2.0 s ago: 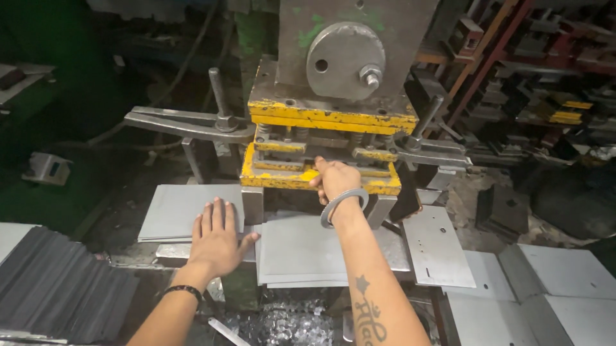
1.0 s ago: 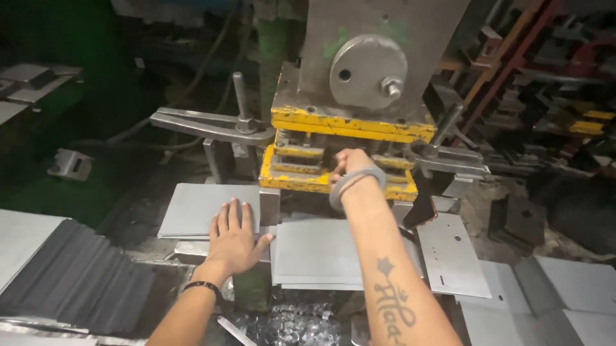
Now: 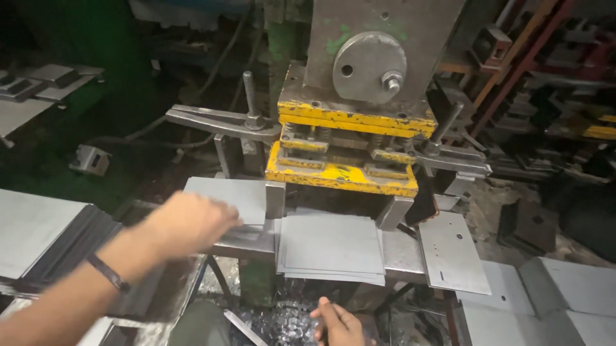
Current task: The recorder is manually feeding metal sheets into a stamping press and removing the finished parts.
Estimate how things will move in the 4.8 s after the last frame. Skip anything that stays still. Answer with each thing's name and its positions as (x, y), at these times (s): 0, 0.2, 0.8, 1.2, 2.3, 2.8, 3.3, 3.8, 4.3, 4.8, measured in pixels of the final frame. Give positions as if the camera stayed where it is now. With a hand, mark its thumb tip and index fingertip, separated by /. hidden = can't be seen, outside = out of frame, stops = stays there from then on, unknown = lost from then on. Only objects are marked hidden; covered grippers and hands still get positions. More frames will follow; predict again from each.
grey metal sheet: (223, 204) (271, 240) (339, 175) (338, 162) (342, 163) (341, 166) (345, 165) (326, 246) (321, 250) (321, 250)
left hand: (224, 226)/(226, 218) (261, 172)/(265, 188) (290, 181)/(307, 183) (237, 182)/(250, 182) (274, 230)/(243, 196) (274, 232)/(243, 197) (275, 234)/(245, 199) (274, 232)/(246, 196) (273, 229)/(246, 193) (276, 220)/(257, 182)
right hand: (321, 301)/(314, 317) (305, 305)/(296, 313) (338, 184)/(333, 191) (334, 158)/(331, 163) (345, 160)/(341, 163) (347, 160)/(342, 163) (345, 162)/(340, 165) (331, 274)/(322, 283) (351, 327)/(354, 325) (351, 335)/(353, 341)

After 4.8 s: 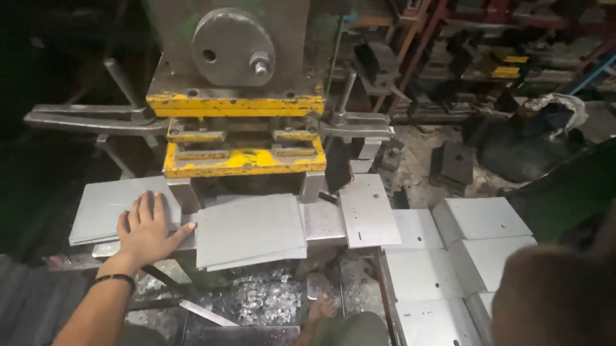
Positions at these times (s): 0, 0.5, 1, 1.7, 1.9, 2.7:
left hand: (191, 229)/(154, 196) (187, 242)/(143, 215) (188, 250)/(144, 221) (174, 244)/(138, 221) (185, 262)/(145, 223) (182, 268)/(143, 227)
right hand: (318, 294)/(322, 298) (313, 298)/(318, 302) (328, 287)/(332, 290) (327, 297)/(331, 297) (328, 296)/(332, 296) (333, 288)/(335, 291)

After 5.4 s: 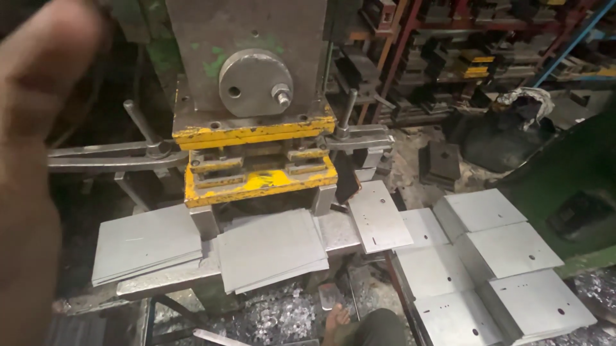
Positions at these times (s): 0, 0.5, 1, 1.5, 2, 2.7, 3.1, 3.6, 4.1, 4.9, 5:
grey metal sheet: (146, 242) (146, 242) (146, 242) (265, 212) (263, 172) (265, 168) (262, 167) (262, 168) (257, 197) (248, 256) (248, 256)
grey metal sheet: hidden hidden hidden (145, 243) (145, 243) (145, 243) (145, 243) (145, 243) (145, 243) (129, 258) (129, 210)
left hand: (55, 135)/outside (202, 282)/(183, 230) (144, 254)/(144, 242) (210, 236)/(208, 237) (193, 208)/(204, 205) (210, 263)/(167, 234) (212, 263)/(165, 234) (214, 263)/(167, 234) (214, 263)/(167, 234) (159, 270)/(165, 237) (138, 232)/(142, 214)
right hand: (325, 323)/(323, 322) (388, 239)/(384, 239) (322, 271)/(316, 274) (262, 284)/(259, 258) (261, 173)/(257, 177) (265, 167)/(265, 174) (265, 166)/(261, 176) (264, 165)/(260, 173) (274, 226)/(274, 231) (290, 283)/(285, 298) (289, 283)/(283, 298)

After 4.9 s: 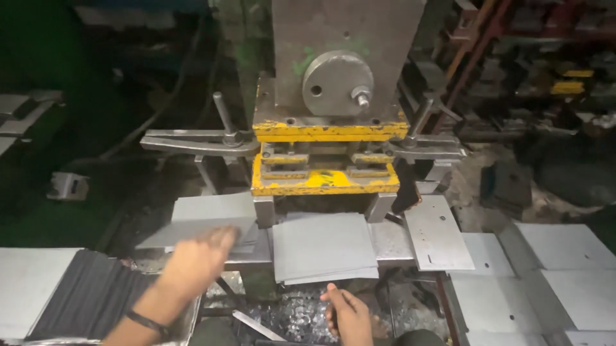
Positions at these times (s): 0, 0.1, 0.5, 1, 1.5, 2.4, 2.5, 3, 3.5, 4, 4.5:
grey metal sheet: (195, 232) (205, 189) (294, 250) (322, 181) (321, 172) (325, 172) (326, 171) (318, 206) (305, 247) stops
grey metal sheet: (214, 206) (214, 206) (214, 206) (214, 206) (214, 206) (214, 206) (214, 206) (214, 206) (210, 213) (317, 228) (317, 185)
left hand: (218, 248)/(227, 219) (208, 210)/(214, 194) (235, 218)/(246, 216) (269, 200)/(277, 195) (230, 210)/(229, 208) (266, 246)/(239, 213) (267, 247)/(239, 214) (260, 248)/(238, 218) (218, 217)/(216, 211) (259, 206)/(261, 203) (270, 201)/(273, 196)
right hand: (332, 286)/(325, 300) (331, 285)/(323, 299) (317, 290)/(308, 292) (318, 192)/(314, 194) (325, 168)/(320, 173) (328, 169)/(321, 176) (326, 169)/(321, 175) (336, 241)/(334, 251) (331, 274)/(327, 293) (346, 278)/(335, 272) (326, 201)/(318, 204)

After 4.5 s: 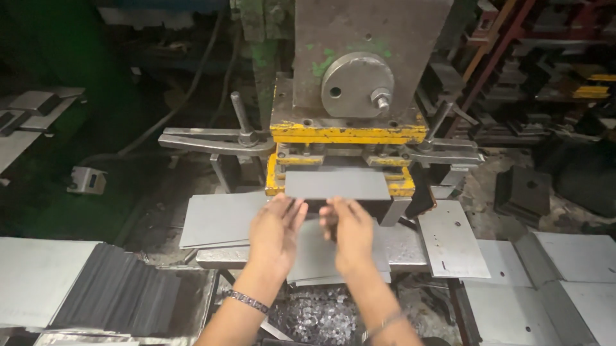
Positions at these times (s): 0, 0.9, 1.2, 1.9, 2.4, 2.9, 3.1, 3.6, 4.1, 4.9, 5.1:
grey metal sheet: (337, 185) (340, 167) (343, 169) (342, 219) (325, 250) stops
grey metal sheet: (221, 219) (221, 219) (221, 219) (221, 219) (241, 233) (339, 191) (337, 177) (338, 171) (347, 194) (338, 193) (330, 188)
left hand: (283, 199)/(286, 194) (272, 241)/(248, 211) (272, 247)/(248, 217) (259, 257)/(248, 229) (222, 201)/(220, 194) (294, 208)/(296, 206) (280, 196)/(288, 194) (248, 206)/(254, 203) (286, 210)/(286, 177) (291, 183)/(303, 189) (288, 184)/(301, 188)
right hand: (339, 200)/(330, 203) (342, 167)/(335, 173) (342, 168)/(336, 174) (349, 258)/(348, 267) (336, 279)/(331, 297) (342, 217)/(332, 215) (335, 183)/(330, 187) (337, 166)/(333, 171) (357, 218)/(352, 225) (344, 216)/(332, 220) (352, 201)/(345, 206)

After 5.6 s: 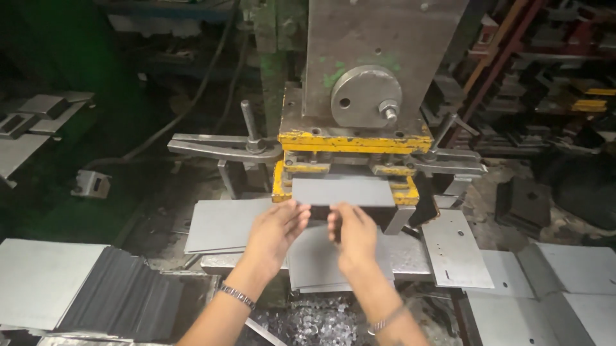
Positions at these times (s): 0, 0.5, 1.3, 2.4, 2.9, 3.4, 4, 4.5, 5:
grey metal sheet: (342, 192) (342, 178) (344, 175) (347, 254) stops
grey metal sheet: (226, 225) (226, 225) (226, 225) (223, 235) (227, 224) (241, 206) (352, 204) (343, 202) (337, 212)
left hand: (291, 204)/(299, 202) (252, 206)/(258, 204) (273, 264)/(252, 229) (217, 239)/(222, 230) (236, 232)/(232, 226) (215, 202)/(213, 193) (302, 219)/(299, 218) (291, 231)/(280, 203) (294, 210)/(302, 211)
right hand: (338, 206)/(334, 211) (342, 175)/(338, 179) (341, 178)/(335, 184) (353, 283)/(345, 301) (343, 305)/(336, 321) (340, 313)/(333, 329) (341, 243)/(331, 237) (345, 223)/(339, 227) (333, 288)/(317, 300)

